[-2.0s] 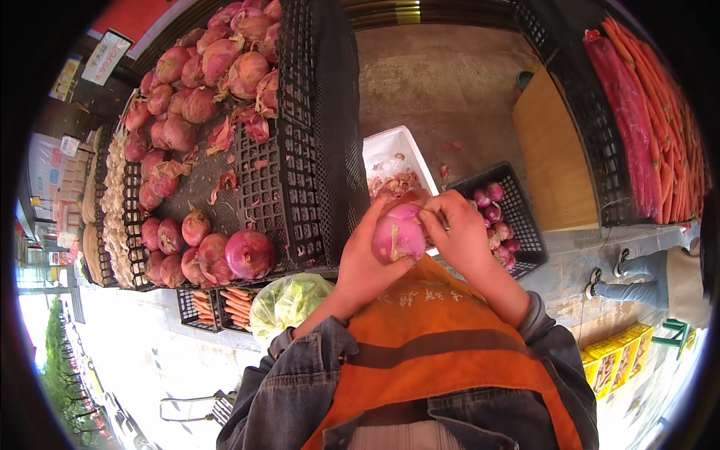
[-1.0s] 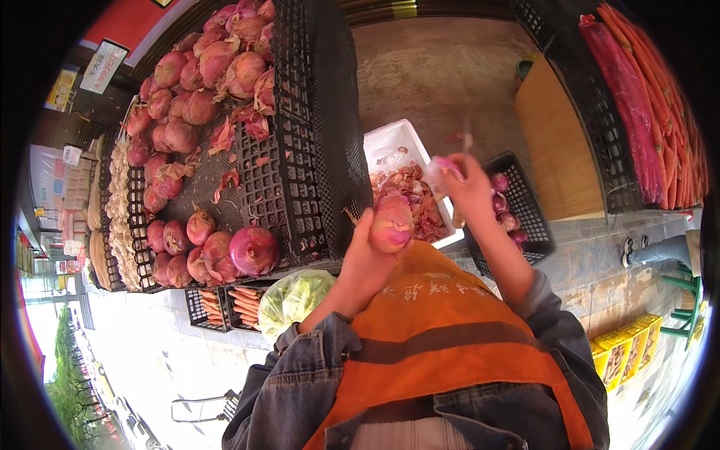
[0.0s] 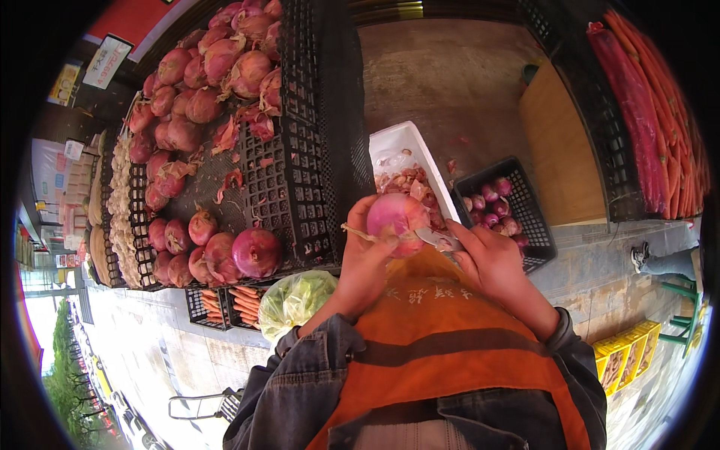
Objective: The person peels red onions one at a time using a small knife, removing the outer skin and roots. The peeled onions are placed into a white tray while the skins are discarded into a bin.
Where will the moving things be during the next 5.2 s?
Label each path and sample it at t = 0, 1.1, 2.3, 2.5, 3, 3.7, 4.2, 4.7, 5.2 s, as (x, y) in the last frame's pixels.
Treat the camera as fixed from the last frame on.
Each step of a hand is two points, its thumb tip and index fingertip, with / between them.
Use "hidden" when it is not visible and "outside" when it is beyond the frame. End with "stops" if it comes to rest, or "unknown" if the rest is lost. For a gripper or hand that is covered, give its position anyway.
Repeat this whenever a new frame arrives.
medium pink-red onion: (397, 224) (402, 228) (431, 213) (447, 208) (472, 187) (449, 209) (460, 232) (483, 262) (507, 258)
small curved knife with wooden handle: (443, 242) (439, 183) (454, 220) (461, 237) (479, 208) (466, 189) (485, 220) (480, 285) (500, 297)
small red onion with papery skin: (202, 228) (202, 228) (202, 228) (202, 228) (202, 228) (202, 228) (189, 215) (389, 286) (500, 212)
left hand: (395, 238)/(377, 195) (387, 244)/(387, 195) (425, 247)/(402, 200) (431, 237)/(420, 200) (430, 239)/(434, 213) (236, 240)/(220, 220) (188, 222)/(186, 197) (372, 294)/(404, 253) (473, 221)/(479, 229)
right hand: (455, 257)/(453, 223) (422, 183)/(421, 174) (447, 196)/(421, 211) (464, 185)/(431, 207) (486, 173)/(455, 180) (459, 196)/(435, 193) (487, 224)/(453, 213) (499, 250)/(485, 259) (507, 276)/(500, 278)

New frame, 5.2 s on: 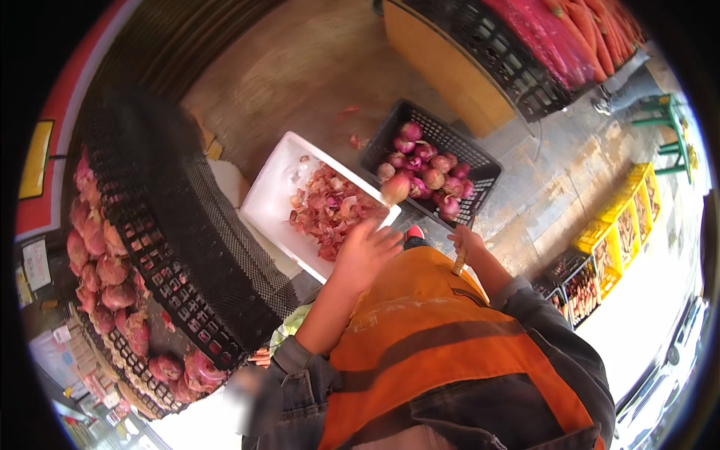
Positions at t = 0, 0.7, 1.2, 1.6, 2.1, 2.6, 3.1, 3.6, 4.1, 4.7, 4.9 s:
small curved knife with wooden handle: (462, 247) hidden hidden hidden (267, 272) (338, 220) (356, 223) (338, 223) (343, 231) (327, 228) (332, 225)
large red onion: (136, 328) (136, 328) (128, 315) (140, 325) (177, 373) (321, 252) (363, 219) (353, 278) (367, 277) (314, 266) (317, 270)
left hand: (366, 222)/(381, 220) (165, 364)/(162, 338) (139, 304)/(127, 317) (136, 313)/(130, 318) (155, 392)/(156, 356) (259, 280)/(279, 260) (295, 248)/(298, 233) (308, 297)/(300, 274) (294, 263)/(295, 243) (292, 285)/(274, 266) (282, 287)/(276, 274)
right hand: (458, 224)/(453, 229) (384, 241)/(383, 238) (398, 252)/(395, 245) (397, 248)/(402, 255) (280, 311)/(259, 281) (338, 228)/(313, 232) (360, 204)/(327, 230) (365, 227)/(327, 253) (375, 251)/(332, 259) (339, 277)/(326, 228) (347, 282)/(326, 229)

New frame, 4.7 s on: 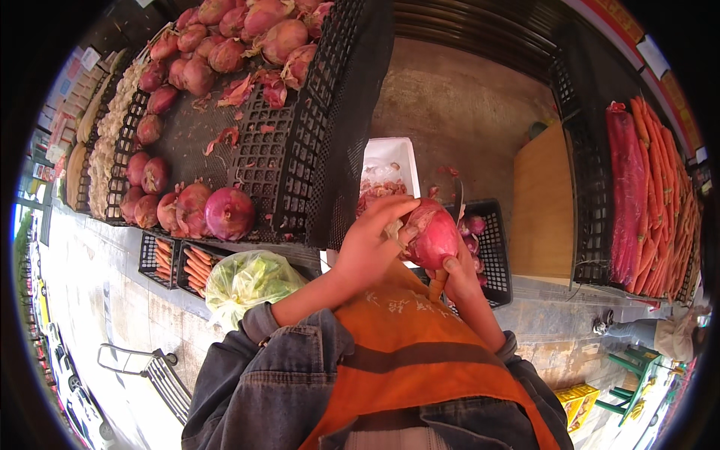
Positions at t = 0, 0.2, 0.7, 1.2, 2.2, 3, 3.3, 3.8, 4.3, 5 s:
small curved knife with wooden handle: (456, 223) (460, 224) (458, 227) (445, 276) (457, 223) (450, 223) (468, 228) (431, 249) (476, 246) (452, 242)
large red onion: (429, 235) (429, 239) (446, 261) (440, 228) (411, 260) (407, 230) (410, 241) (400, 233) (383, 229) (386, 232)
left hand: (411, 230)/(415, 206) (405, 224)/(410, 212) (381, 192)/(382, 184) (430, 255)/(422, 184) (405, 260)/(410, 228) (380, 211)/(403, 206) (389, 222)/(410, 217) (366, 205)/(403, 214) (351, 204)/(386, 214) (355, 205)/(393, 217)
right hand: (448, 257)/(436, 222) (446, 265)/(436, 223) (487, 275)/(434, 229) (474, 221)/(429, 224) (446, 220)/(440, 226) (420, 235)/(422, 207) (433, 226)/(433, 220) (410, 254)/(415, 231) (434, 250)/(440, 244) (425, 259)/(424, 254)

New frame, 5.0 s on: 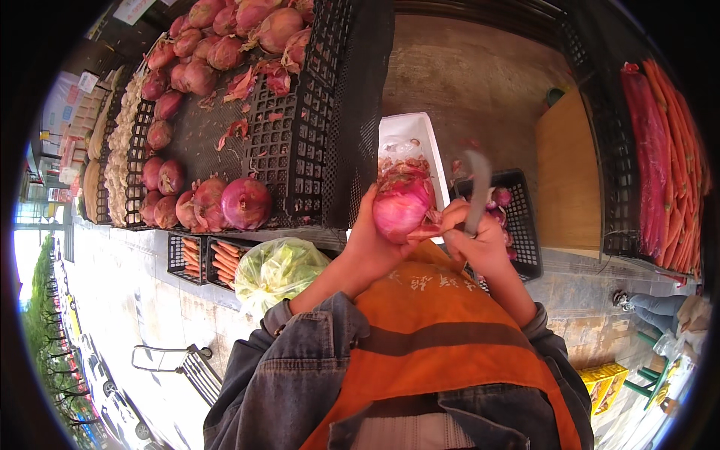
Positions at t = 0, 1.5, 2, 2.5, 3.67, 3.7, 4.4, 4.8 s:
small curved knife with wooden handle: (475, 214) (493, 177) (455, 199) (479, 168) (459, 200) (457, 200) (465, 208) (442, 242)
large red onion: (404, 207) (411, 213) (412, 217) (412, 222) (391, 220) (391, 222) (414, 212) (401, 211)
left hand: (371, 182)/(413, 192) (398, 219)/(394, 174) (413, 235)/(403, 181) (403, 242)/(398, 182) (357, 222)/(391, 193) (357, 223)/(392, 194) (409, 238)/(389, 162) (396, 234)/(381, 174)
right hand: (448, 233)/(447, 228) (459, 180)/(463, 177) (438, 216)/(440, 189) (463, 174)/(464, 172) (428, 212)/(430, 199) (428, 212)/(430, 204) (437, 238)/(428, 189) (452, 258)/(453, 213)

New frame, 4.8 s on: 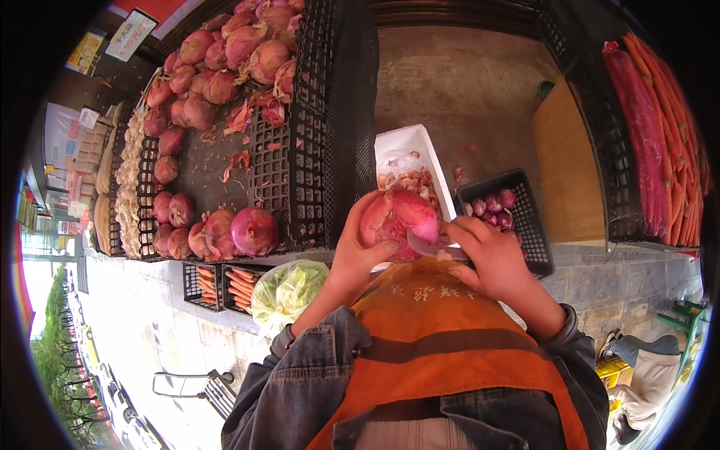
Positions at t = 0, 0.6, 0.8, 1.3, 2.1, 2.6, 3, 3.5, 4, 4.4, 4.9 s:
small curved knife with wooden handle: (442, 252) (452, 217) (492, 182) (461, 196) (461, 188) (443, 261) (433, 233) (463, 184) (435, 233) (462, 190) (459, 204)
large red onion: (399, 226) (406, 232) (407, 240) (400, 244) (395, 244) (407, 248) (414, 251) (413, 253) (401, 240) stops
left hand: (396, 248)/(378, 193) (410, 261)/(384, 198) (406, 270)/(385, 200) (387, 267)/(384, 203) (398, 257)/(383, 208) (411, 270)/(393, 213) (421, 273)/(402, 218) (418, 274)/(399, 215) (414, 258)/(384, 209) (415, 261)/(385, 210) (408, 262)/(380, 204)
right hand: (453, 266)/(449, 223) (438, 235)/(442, 212) (460, 186)/(466, 185) (440, 203)/(430, 189) (450, 211)/(450, 188) (455, 266)/(454, 242) (432, 256)/(430, 230) (456, 190)/(456, 187) (426, 251)/(429, 230) (444, 203)/(451, 199) (430, 216)/(428, 203)

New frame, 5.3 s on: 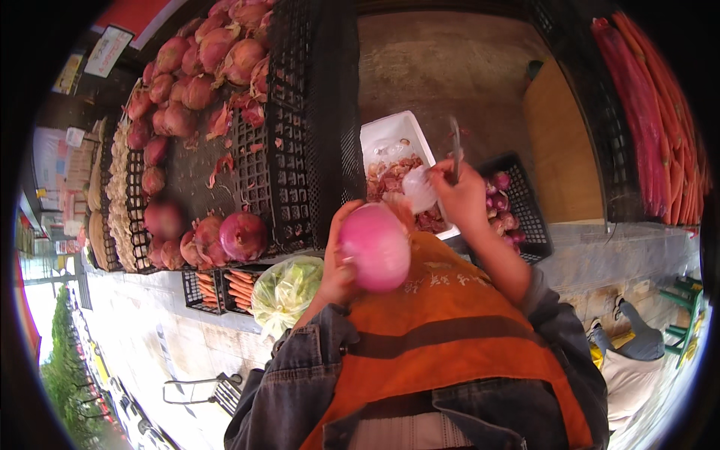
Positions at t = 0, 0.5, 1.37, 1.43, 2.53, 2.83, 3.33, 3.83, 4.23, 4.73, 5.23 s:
small curved knife with wooden handle: (456, 169) (428, 204) (441, 188) (438, 188) (446, 208) (454, 218) (441, 178) (433, 180) (434, 204) (443, 264) (450, 265)
large red onion: (374, 247) (368, 247) (374, 233) (375, 233) (392, 245) (392, 245) (383, 246) (353, 265) (371, 243) (387, 253) (385, 254)
left hand: (358, 274)/(356, 205) (336, 262)/(360, 198) (386, 260)/(356, 199) (389, 263)/(354, 199) (387, 272)/(381, 219) (394, 274)/(376, 218) (370, 285)/(377, 227) (327, 285)/(349, 240) (341, 270)/(361, 221) (378, 280)/(375, 215) (371, 275)/(372, 214)
right hand: (431, 176)/(434, 173) (411, 215)/(406, 211) (422, 188)/(422, 174) (420, 202)/(412, 181) (456, 219)/(452, 201) (422, 239)/(427, 230) (423, 182)/(429, 179) (417, 188)/(421, 184) (407, 221)/(400, 214) (452, 250)/(446, 231) (455, 248)/(452, 230)

